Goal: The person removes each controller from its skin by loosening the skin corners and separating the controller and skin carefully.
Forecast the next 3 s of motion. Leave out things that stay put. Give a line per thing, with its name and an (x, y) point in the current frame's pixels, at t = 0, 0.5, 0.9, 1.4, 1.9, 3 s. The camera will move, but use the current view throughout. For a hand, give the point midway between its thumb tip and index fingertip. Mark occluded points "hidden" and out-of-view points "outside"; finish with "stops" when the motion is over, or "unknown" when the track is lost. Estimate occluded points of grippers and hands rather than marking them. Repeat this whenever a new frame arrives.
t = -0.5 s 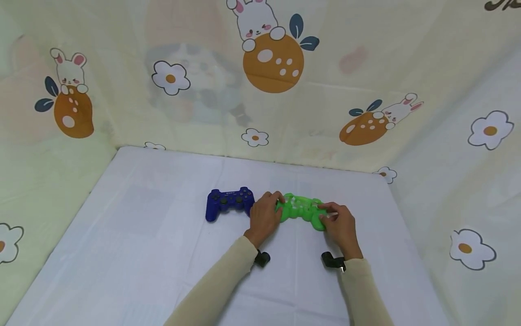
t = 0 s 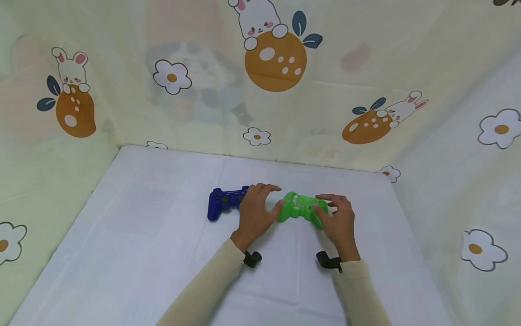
left hand: (290, 194) (259, 189) (232, 195) (225, 201) (225, 197) (222, 193)
right hand: (322, 200) (282, 196) (258, 199) (254, 199) (254, 199) (250, 200)

